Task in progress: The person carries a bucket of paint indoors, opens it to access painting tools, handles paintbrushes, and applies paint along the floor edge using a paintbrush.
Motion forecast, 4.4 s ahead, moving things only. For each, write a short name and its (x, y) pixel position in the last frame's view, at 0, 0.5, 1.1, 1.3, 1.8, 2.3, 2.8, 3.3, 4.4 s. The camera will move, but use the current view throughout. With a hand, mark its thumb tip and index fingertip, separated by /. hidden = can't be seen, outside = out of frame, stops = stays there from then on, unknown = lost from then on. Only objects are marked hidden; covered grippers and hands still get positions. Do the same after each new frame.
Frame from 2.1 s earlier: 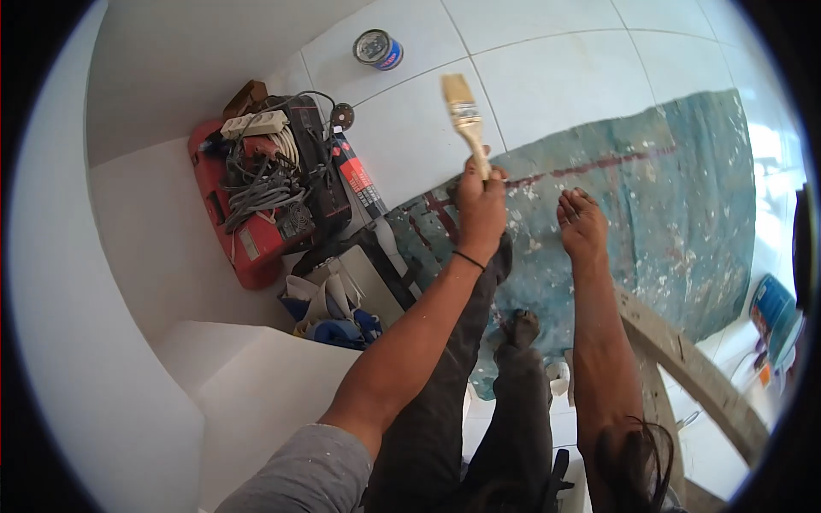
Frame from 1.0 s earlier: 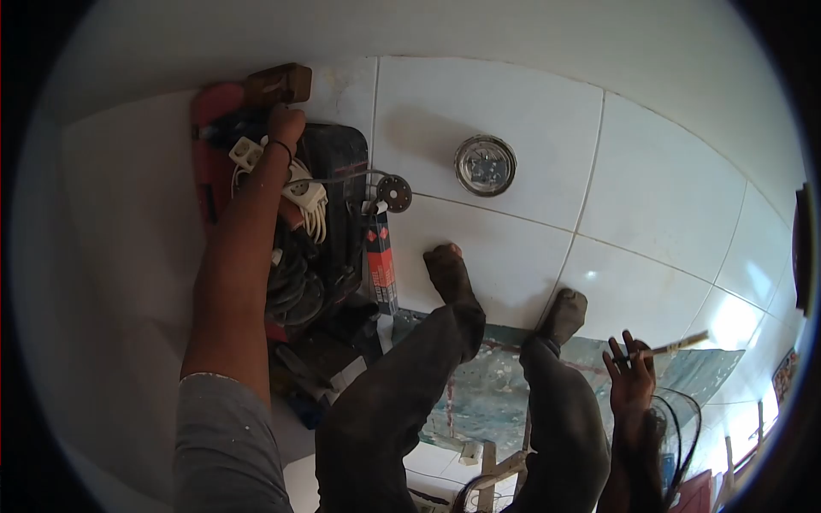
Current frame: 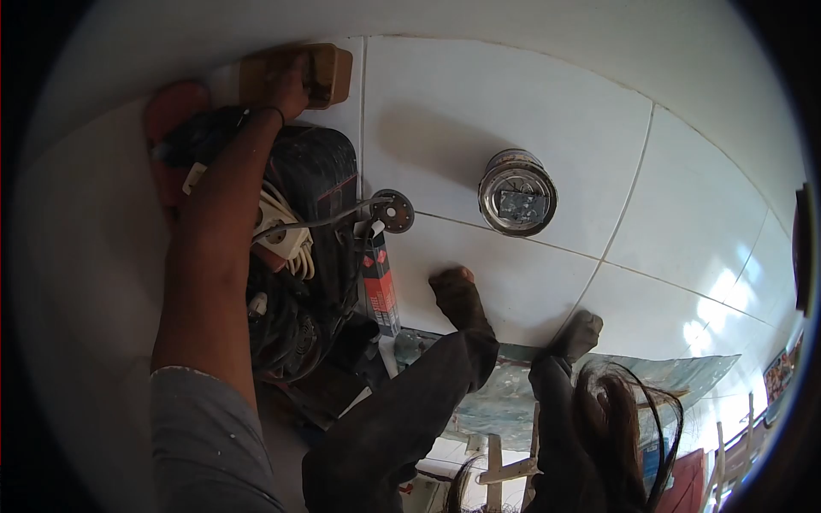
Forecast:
wide paintbrush with green-stained handle tip: hidden hidden (655, 477) (660, 476) (640, 498) (642, 502) (642, 505) outside outside
paintbrush with plain wooden handle and rusty ferrule: hidden (267, 77) (604, 405) (633, 438) (731, 453) (730, 457) (653, 502) outside outside
left hand: (306, 79)/(306, 51) (266, 95)/(259, 74) (607, 414)/(616, 378) (632, 443)/(645, 413) (722, 461)/(743, 431) (727, 464)/(726, 457) (652, 511)/(649, 502) outside outside
right hand: (627, 390)/(627, 372) (621, 425)/(626, 407) (643, 479)/(644, 467) (649, 477)/(652, 468) (641, 498)/(644, 491) (649, 502)/(650, 497) outside/(644, 510) outside outside

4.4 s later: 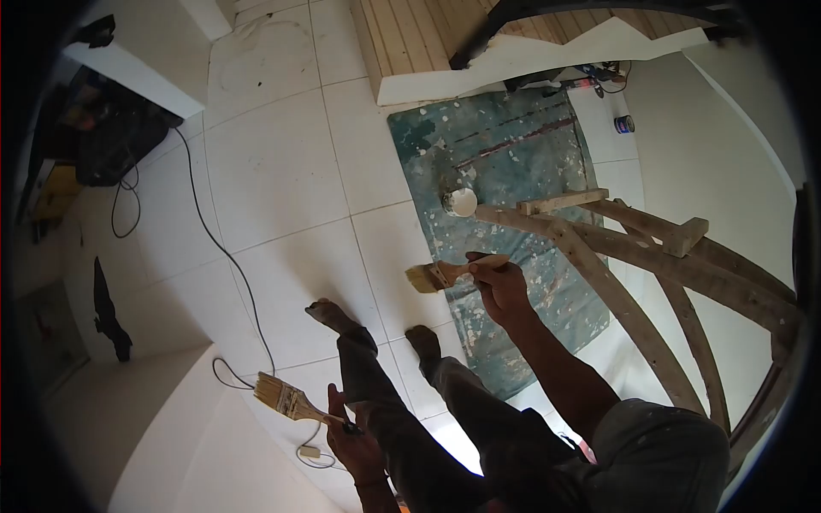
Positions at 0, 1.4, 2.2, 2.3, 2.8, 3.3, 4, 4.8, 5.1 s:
wide paintbrush with green-stained handle tip: (291, 401) (318, 30) (312, 32) (313, 32) (320, 33) (331, 39) (337, 44) (340, 43) (330, 43)
paintbrush with plain wooden handle and rusty ferrule: (440, 274) (458, 101) (417, 117) (414, 122) (409, 168) (458, 254) (461, 246) (469, 247) (485, 246)
left hand: (336, 412)/(342, 390) (320, 46)/(334, 47) (312, 49)/(326, 52) (313, 50)/(327, 51) (321, 49)/(334, 50) (334, 50)/(346, 53) (337, 52)/(349, 58) (339, 54)/(352, 59) (329, 53)/(341, 57)
right hand: (473, 264)/(471, 254) (457, 102)/(459, 105) (436, 129)/(435, 126) (433, 134)/(432, 132) (426, 180)/(427, 181) (466, 258)/(464, 262) (458, 247)/(462, 246) (481, 245)/(481, 251) (491, 245)/(490, 253)

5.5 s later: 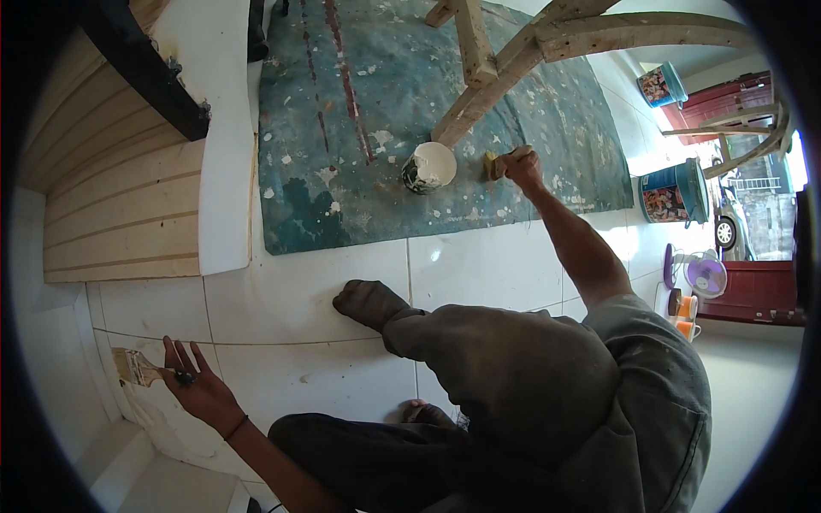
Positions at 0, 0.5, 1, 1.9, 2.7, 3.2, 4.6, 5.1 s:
wide paintbrush with green-stained handle tip: (140, 368) (140, 359) (136, 371) (143, 363) (137, 365) (137, 369) (144, 428) (141, 412)
paintbrush with plain wooden handle and rusty ferrule: (499, 165) (485, 181) (483, 172) (494, 162) (486, 164) (458, 235) (243, 317) (241, 310)
left hand: (160, 369)/(166, 344) (161, 363)/(167, 338) (161, 371)/(165, 350) (163, 365)/(169, 340) (161, 366)/(166, 340) (161, 372)/(166, 349) (168, 429)/(171, 411) (165, 415)/(169, 396)
right hand: (508, 149)/(513, 153) (486, 174)/(489, 167) (481, 167)/(485, 160) (507, 145)/(513, 146) (488, 154)/(497, 163) (458, 226)/(467, 230) (267, 284)/(272, 280) (263, 281)/(267, 277)

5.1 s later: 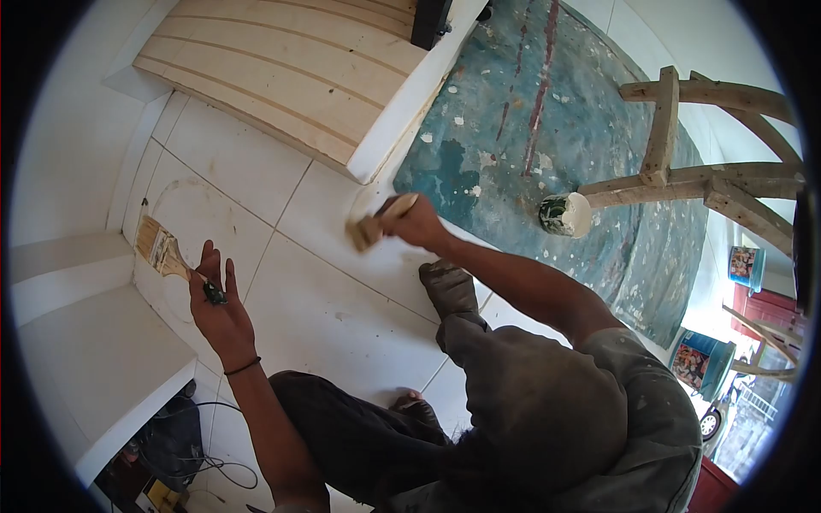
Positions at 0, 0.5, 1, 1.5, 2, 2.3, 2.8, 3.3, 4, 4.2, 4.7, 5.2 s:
wide paintbrush with green-stained handle tip: (164, 251) (165, 251) (172, 245) (176, 239) (179, 236) (177, 236) (396, 224) (600, 185) (583, 160) (553, 143) (634, 156) (603, 225)
paintbrush with plain wooden handle and rusty ferrule: (372, 228) (369, 253) (370, 230) (355, 252) (389, 259) (397, 269) (406, 262) stops
left hand: (190, 271)/(211, 255) (192, 270)/(212, 256) (197, 264)/(217, 252) (203, 259)/(225, 248) (207, 258)/(231, 247) (217, 260)/(247, 242) (452, 278)/(451, 231) (494, 268)/(482, 232) (472, 168)/(467, 138) (469, 180)/(461, 149) (466, 215)/(470, 193) (405, 214)/(401, 200)
right hand: (384, 211)/(389, 209) (377, 229)/(382, 229) (381, 229)/(382, 226) (365, 247)/(366, 244) (396, 257)/(400, 253) (435, 253)/(440, 251) (447, 295)/(434, 275) (636, 247)/(629, 232) (641, 166)/(623, 150) (601, 141)/(588, 136) (674, 168)/(666, 163) (620, 222)/(625, 227)

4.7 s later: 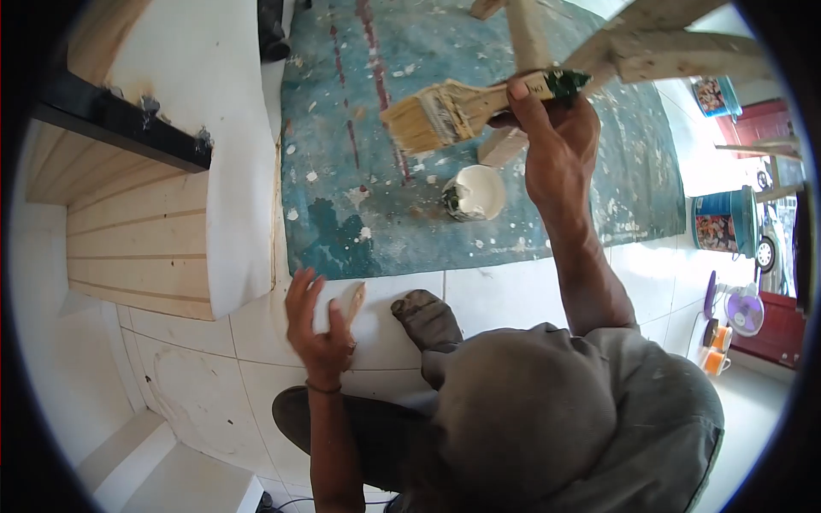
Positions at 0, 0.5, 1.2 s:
wide paintbrush with green-stained handle tip: (448, 113) (506, 192) (514, 181)
left hand: (327, 299)/(317, 277) (281, 326)/(276, 312) (285, 315)/(284, 301)
right hand: (519, 82)/(509, 79) (525, 176)/(536, 175) (564, 165)/(561, 174)

